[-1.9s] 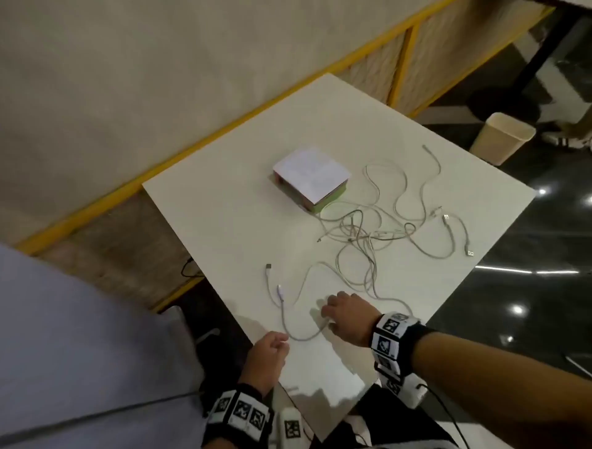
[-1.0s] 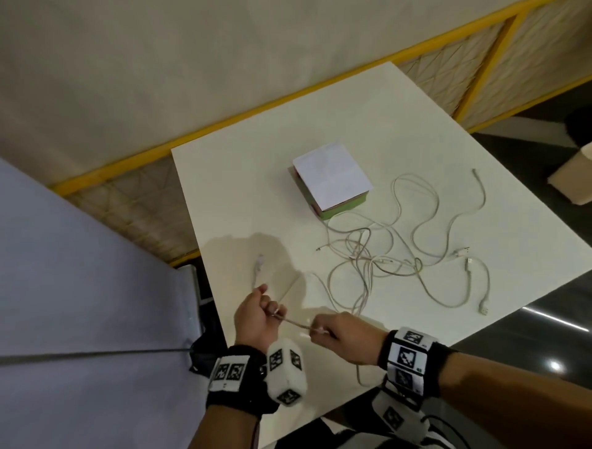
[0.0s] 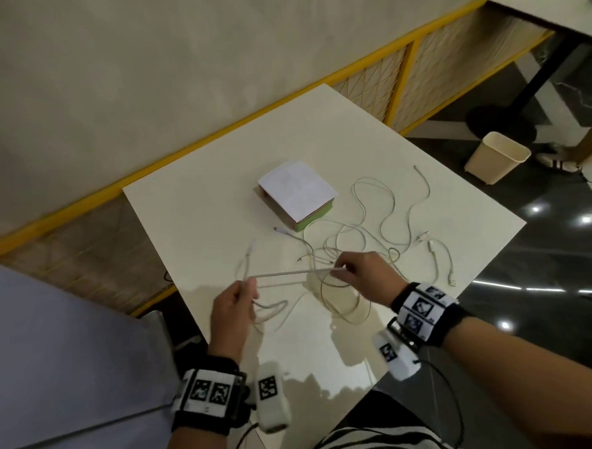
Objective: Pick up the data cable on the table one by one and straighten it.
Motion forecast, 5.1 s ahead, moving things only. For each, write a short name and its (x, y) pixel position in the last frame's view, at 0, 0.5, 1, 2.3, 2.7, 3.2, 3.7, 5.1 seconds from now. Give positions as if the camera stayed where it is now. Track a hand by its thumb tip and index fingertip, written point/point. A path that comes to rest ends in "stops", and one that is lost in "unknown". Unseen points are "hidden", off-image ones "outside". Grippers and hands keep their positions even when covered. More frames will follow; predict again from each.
bunch of white data cables: (335, 263) (349, 258) (351, 260) (344, 258) (338, 264) (350, 255) (377, 233) (371, 272)
left hand: (250, 277)/(255, 300) (208, 285)/(219, 301) (217, 342)/(224, 336) (240, 307)/(253, 317) (190, 296)/(202, 309) (131, 321)/(152, 334) (327, 260)/(338, 290) (211, 308)/(203, 330)
right hand: (332, 270)/(337, 273) (378, 190)/(398, 207) (440, 204)/(450, 214) (274, 333)/(270, 331) (330, 267)/(334, 266) (383, 208)/(389, 214) (334, 264)/(339, 269) (455, 258)/(453, 263)

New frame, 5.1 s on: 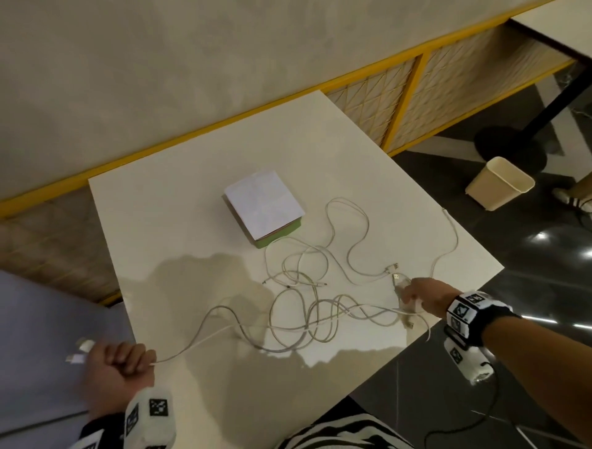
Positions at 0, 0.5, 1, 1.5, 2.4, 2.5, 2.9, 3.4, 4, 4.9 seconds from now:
bunch of white data cables: (314, 310) (319, 307) (319, 303) (313, 302) (282, 279) (280, 280) (248, 326) (263, 302) (244, 283) (257, 285)
left hand: (116, 339)/(112, 358) (99, 353)/(100, 367) (110, 338)/(112, 360) (129, 323)/(134, 330) (202, 280)/(217, 284) (203, 282)/(214, 289) (161, 271)/(173, 282) (140, 281)/(135, 301) (211, 286)/(214, 299) (122, 273)/(139, 275)
right hand: (419, 299)/(416, 304) (425, 273)/(423, 271) (392, 277)/(405, 287) (378, 277)/(385, 283) (206, 294)/(214, 296) (205, 295)/(213, 296) (223, 305)/(241, 308) (273, 256)/(284, 269) (217, 309)/(229, 309) (312, 267)/(319, 266)

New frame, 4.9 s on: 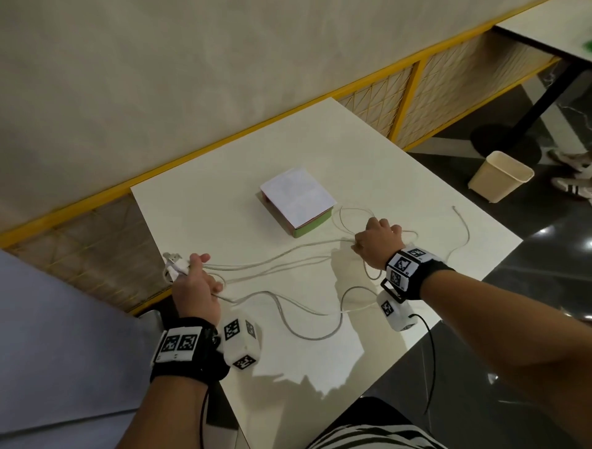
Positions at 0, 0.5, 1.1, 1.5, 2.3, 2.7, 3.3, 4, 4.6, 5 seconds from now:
bunch of white data cables: (310, 261) (309, 277) (305, 278) (294, 294) (278, 275) (285, 285) (331, 275) (342, 300) (334, 302) (288, 309)
left hand: (195, 254)/(209, 255) (288, 258)/(286, 273) (239, 240)/(249, 254) (210, 241)/(220, 254) (226, 246)/(237, 259) (209, 246)/(220, 259) (162, 274)/(173, 283) (154, 314)/(159, 325) (176, 283)/(189, 290) (231, 266)/(241, 280)
right hand: (354, 244)/(359, 244) (318, 239)/(326, 245) (332, 276)/(338, 276) (352, 279)/(365, 281) (284, 273)/(283, 236) (299, 271)/(316, 268) (414, 238)/(427, 245) (404, 241)/(419, 246) (398, 226)/(403, 229) (252, 250)/(254, 257)

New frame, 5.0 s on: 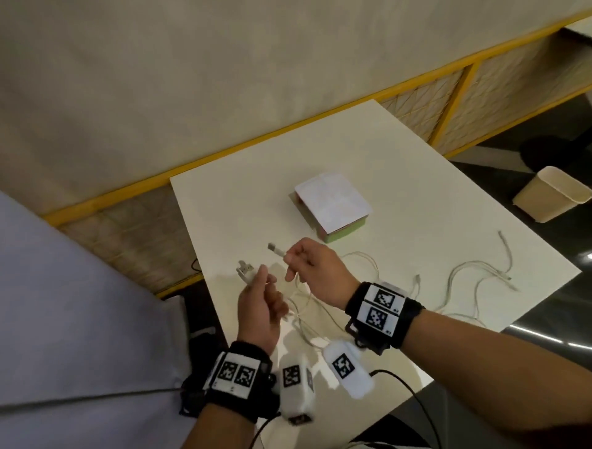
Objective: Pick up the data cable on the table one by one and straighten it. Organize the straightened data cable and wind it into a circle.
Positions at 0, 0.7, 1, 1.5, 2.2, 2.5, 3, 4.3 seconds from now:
bunch of white data cables: (319, 319) (317, 337) (302, 316) (323, 317) (310, 323) (300, 326) (319, 325) (329, 331)
left hand: (264, 268)/(273, 284) (242, 269)/(258, 284) (186, 264)/(205, 281) (149, 276)/(157, 292) (208, 263)/(208, 287) (218, 260)/(231, 284) (227, 267)/(214, 256) (289, 264)/(312, 271)
right hand: (287, 255)/(288, 263) (273, 300)/(283, 298) (325, 288)/(347, 294) (433, 247)/(452, 258) (345, 278)/(336, 231) (256, 302)/(247, 275) (290, 283)/(307, 288) (293, 281)/(303, 286)

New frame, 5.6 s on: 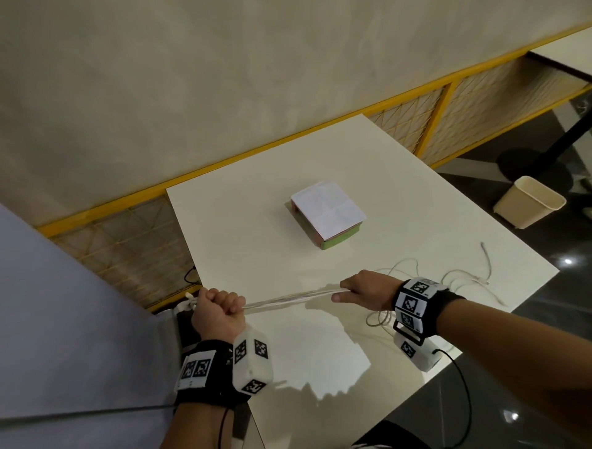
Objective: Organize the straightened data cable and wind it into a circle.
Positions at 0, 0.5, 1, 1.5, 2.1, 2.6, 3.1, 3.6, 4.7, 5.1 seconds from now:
bunch of white data cables: (324, 293) (311, 277) (307, 298) (304, 294) (303, 276) (314, 294) (312, 285) (324, 295) (305, 305) (298, 309)
left hand: (215, 292)/(211, 300) (233, 282)/(280, 292) (277, 273)/(286, 289) (230, 278)/(232, 291) (254, 284)/(298, 286) (296, 274)/(308, 286) (236, 270)/(235, 280) (220, 281)/(212, 295) (252, 282)/(253, 298) (264, 281)/(267, 301)
right hand: (331, 295)/(358, 300) (314, 282)/(337, 293) (297, 300)/(306, 298) (340, 290)/(363, 298) (333, 276)/(351, 290) (317, 293)/(329, 299) (364, 284)/(378, 292) (413, 286)/(428, 294) (327, 319)/(310, 267) (297, 313)/(296, 300)

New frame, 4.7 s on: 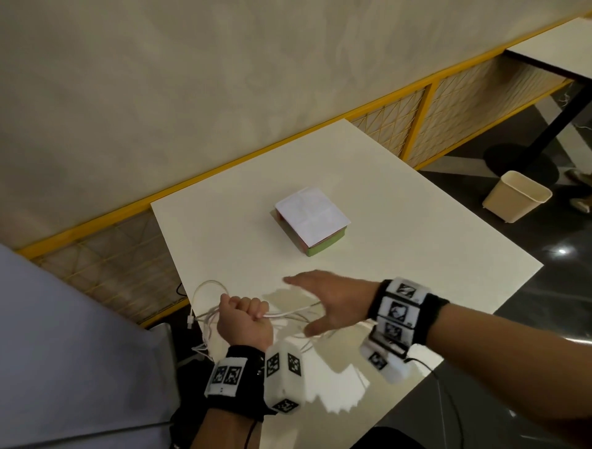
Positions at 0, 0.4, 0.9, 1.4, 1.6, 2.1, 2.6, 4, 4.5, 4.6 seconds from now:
bunch of white data cables: (287, 315) (280, 320) (300, 292) (324, 297) (340, 298) (413, 289) (409, 287) (357, 307) (331, 312) (324, 303)
left hand: (233, 294)/(233, 311) (245, 294)/(246, 314) (227, 286)/(226, 300) (192, 303)/(192, 319) (217, 298)/(216, 314) (260, 280)/(262, 303) (240, 283)/(238, 300) (317, 286)/(299, 296) (325, 299)/(314, 291) (323, 295)/(315, 294)
right hand: (307, 329)/(291, 277) (278, 324)/(278, 310) (328, 284)/(351, 288) (398, 275)/(414, 283) (412, 282)/(425, 284) (303, 326)/(294, 289) (304, 309)/(330, 318) (314, 268)/(321, 281) (297, 266)/(297, 284) (296, 265)/(293, 282)

